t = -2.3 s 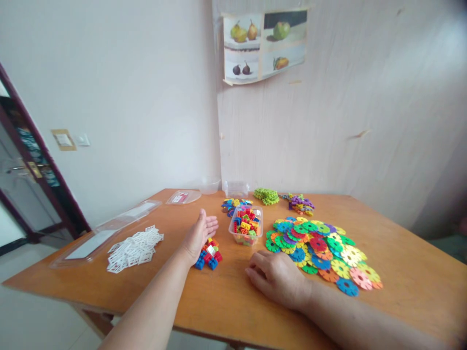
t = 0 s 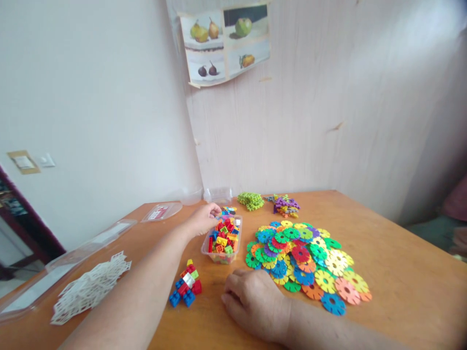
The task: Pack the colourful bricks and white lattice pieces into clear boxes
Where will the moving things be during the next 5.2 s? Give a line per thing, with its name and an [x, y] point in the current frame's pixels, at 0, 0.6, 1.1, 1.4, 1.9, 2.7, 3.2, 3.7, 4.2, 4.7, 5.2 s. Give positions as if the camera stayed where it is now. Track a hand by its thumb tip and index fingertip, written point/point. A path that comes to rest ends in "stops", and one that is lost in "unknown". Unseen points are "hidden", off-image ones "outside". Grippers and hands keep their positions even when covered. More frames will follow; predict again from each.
small yellow brick: [190, 262] [190, 262] [190, 262] [190, 262] [188, 263] [219, 213] hidden hidden hidden hidden hidden
small red brick: [190, 269] [190, 269] [190, 269] [190, 269] [190, 269] [190, 269] [190, 269] [190, 269] [191, 269] [198, 234] hidden
left hand: [218, 223]/[221, 215] [218, 223]/[219, 223] [210, 225]/[211, 226] [195, 251]/[191, 253] [188, 263]/[189, 262] [214, 219]/[216, 217] [213, 222]/[220, 222] [198, 245]/[199, 245] [192, 270]/[195, 266] [199, 230]/[200, 232] [235, 219]/[235, 220]

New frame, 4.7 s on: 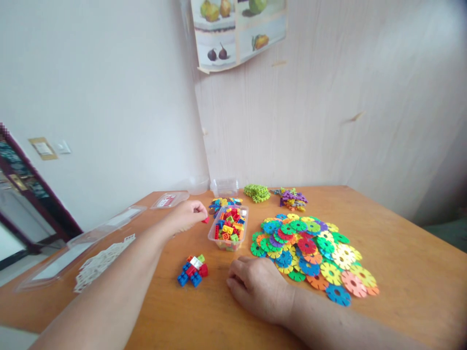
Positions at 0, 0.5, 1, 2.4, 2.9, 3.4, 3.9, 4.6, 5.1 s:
red square brick: [204, 270] [204, 270] [204, 270] [204, 270] [202, 271] [213, 257] [238, 237] [240, 226] [239, 217]
left hand: [206, 217]/[206, 219] [241, 209]/[241, 210] [240, 214]/[238, 216] [195, 217]/[198, 226] stops
right hand: [233, 280]/[234, 284] [233, 281]/[234, 283] [233, 280]/[234, 283] [232, 283]/[231, 286] [205, 278]/[207, 276] [216, 261]/[214, 258] [244, 237]/[241, 232] [241, 226]/[241, 227] [242, 216]/[238, 217]

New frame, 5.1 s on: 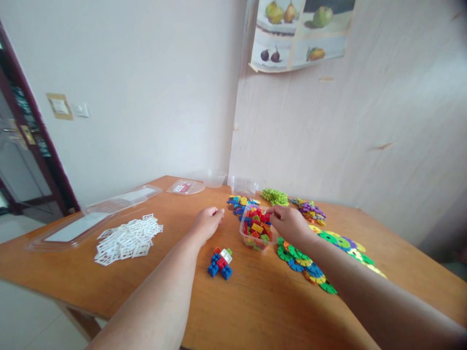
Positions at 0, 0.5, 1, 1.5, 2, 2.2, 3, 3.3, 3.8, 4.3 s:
blue square brick: [227, 272] [227, 272] [226, 271] [235, 256] hidden hidden hidden hidden hidden hidden
white brick: [226, 256] [226, 256] [226, 256] [226, 256] [226, 256] [226, 258] [251, 232] [261, 233] stops
red square brick: [222, 263] [222, 263] [222, 263] [222, 263] [222, 263] [222, 263] [222, 263] [222, 263] [222, 266] [237, 248]
right hand: [272, 217]/[266, 217] [271, 219]/[265, 221] [232, 269]/[233, 267] [238, 259]/[238, 256] [252, 237]/[247, 238] [235, 264]/[227, 261] [257, 238]/[252, 229] [267, 233]/[261, 223] [231, 273]/[224, 268] [244, 254]/[238, 247]

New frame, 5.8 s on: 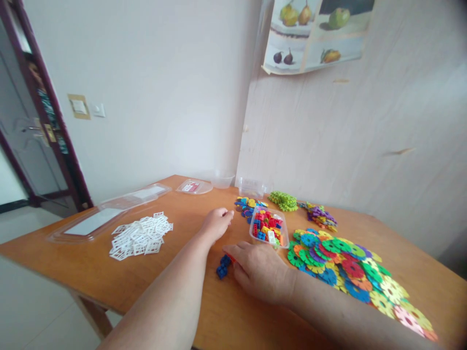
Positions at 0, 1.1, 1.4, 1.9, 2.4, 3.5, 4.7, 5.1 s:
orange flat brick: [235, 255] [235, 255] [235, 255] [233, 256] [248, 249] [280, 239] stops
right hand: [238, 267]/[230, 262] [276, 218]/[275, 218] [258, 237]/[252, 239] [235, 262]/[238, 261] [248, 257]/[247, 247] [244, 263]/[244, 264] [281, 237]/[283, 240] [266, 241]/[263, 248]

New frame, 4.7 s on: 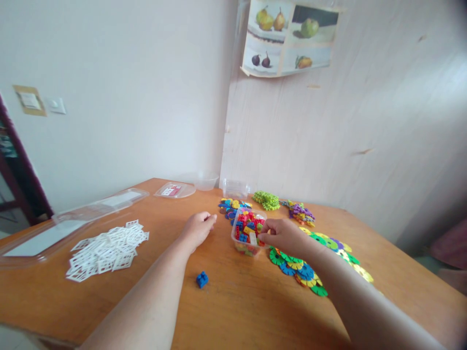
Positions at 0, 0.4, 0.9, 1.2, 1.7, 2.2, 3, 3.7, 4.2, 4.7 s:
white brick: [252, 238] [252, 238] [252, 238] [252, 238] [252, 238] [252, 238] hidden hidden hidden [243, 240]
blue square brick: [202, 280] [202, 280] [210, 282] [248, 225] hidden hidden hidden hidden hidden hidden
left hand: [217, 217]/[213, 227] [217, 216]/[213, 227] [217, 217]/[213, 227] [218, 217]/[214, 227] [228, 216]/[223, 227] [240, 226]/[238, 226] [236, 230]/[234, 233] [236, 230]/[235, 234] [236, 228]/[235, 234] [230, 226]/[231, 229]
right hand: [263, 238]/[265, 240] [246, 245]/[244, 251] [214, 286]/[210, 281] [250, 230]/[247, 226] [269, 218]/[265, 216] [265, 224]/[264, 225] [249, 223]/[242, 222] [246, 222]/[240, 216] [244, 228]/[237, 226] [268, 216]/[263, 213]

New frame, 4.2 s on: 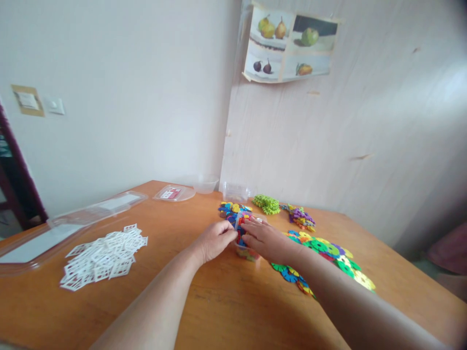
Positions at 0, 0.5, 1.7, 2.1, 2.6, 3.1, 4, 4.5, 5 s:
clear plastic box of colourful bricks: [248, 239] [248, 241] [247, 247] [251, 248] [252, 249] [254, 249] stops
white brick: hidden [245, 245] [231, 250] stops
orange flat brick: hidden [256, 249] [238, 259] stops
left hand: [238, 233]/[236, 240] [231, 231]/[232, 234] [232, 230]/[234, 233] [239, 233]/[238, 230] [235, 234]/[239, 230] stops
right hand: [246, 233]/[239, 231] [270, 221]/[264, 218] [252, 268]/[243, 241] [270, 250]/[258, 242] [260, 252]/[251, 243] [266, 243]/[255, 239] [259, 255]/[249, 239] [258, 263]/[248, 257] [256, 267]/[247, 255]

